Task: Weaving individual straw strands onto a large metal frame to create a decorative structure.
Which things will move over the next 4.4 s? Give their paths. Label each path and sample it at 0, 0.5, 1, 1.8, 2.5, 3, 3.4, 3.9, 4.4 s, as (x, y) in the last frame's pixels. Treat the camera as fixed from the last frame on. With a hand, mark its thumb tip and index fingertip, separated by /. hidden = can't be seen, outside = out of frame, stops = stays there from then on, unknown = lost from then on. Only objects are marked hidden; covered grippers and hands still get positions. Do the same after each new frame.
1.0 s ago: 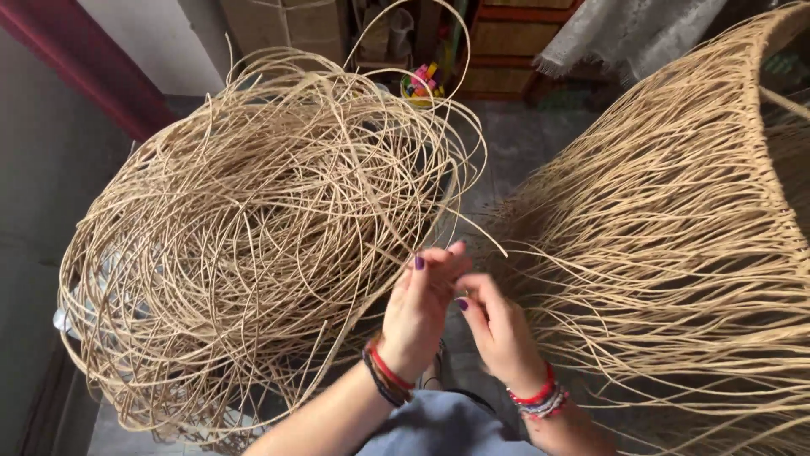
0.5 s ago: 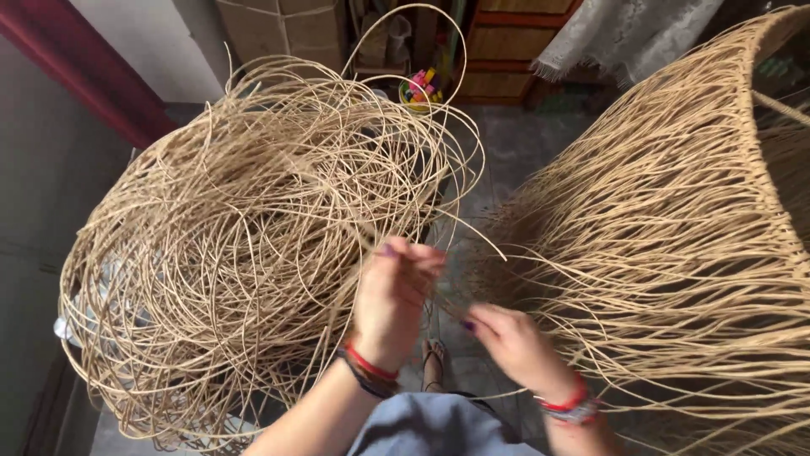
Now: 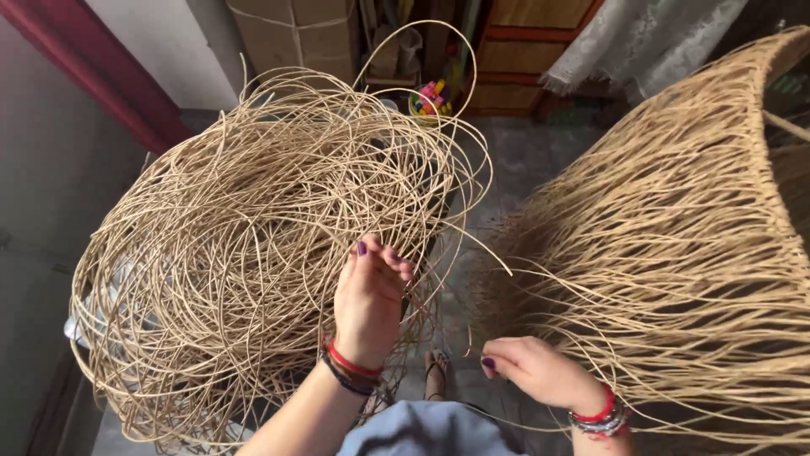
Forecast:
long straw strand: (437, 310) (409, 277) (478, 287) (531, 351) outside outside outside outside outside
left hand: (374, 248)/(382, 250) (372, 267)/(394, 256) (432, 303)/(450, 285) (528, 299)/(544, 314) outside outside outside (686, 422)/(684, 427) (687, 421)/(690, 426)
right hand: (481, 355)/(487, 365) (463, 326)/(445, 326) (495, 327)/(476, 310) (547, 413)/(536, 385) outside outside outside outside outside

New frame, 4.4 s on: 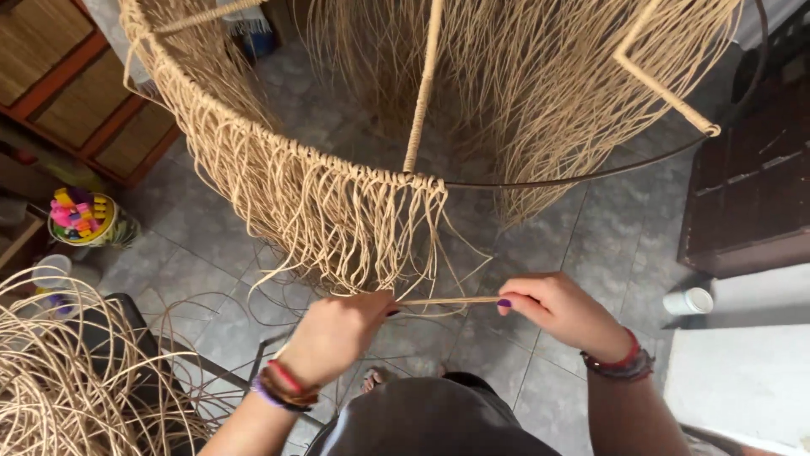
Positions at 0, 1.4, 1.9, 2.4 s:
long straw strand: (449, 301) (476, 175) (521, 228) (533, 213)
left hand: (381, 317)/(389, 314) (497, 235)/(488, 184) (538, 280)/(537, 285) (531, 183)/(525, 159)
right hand: (502, 298)/(501, 314) (522, 169)/(513, 166) (533, 243)/(504, 236) (538, 226)/(529, 217)

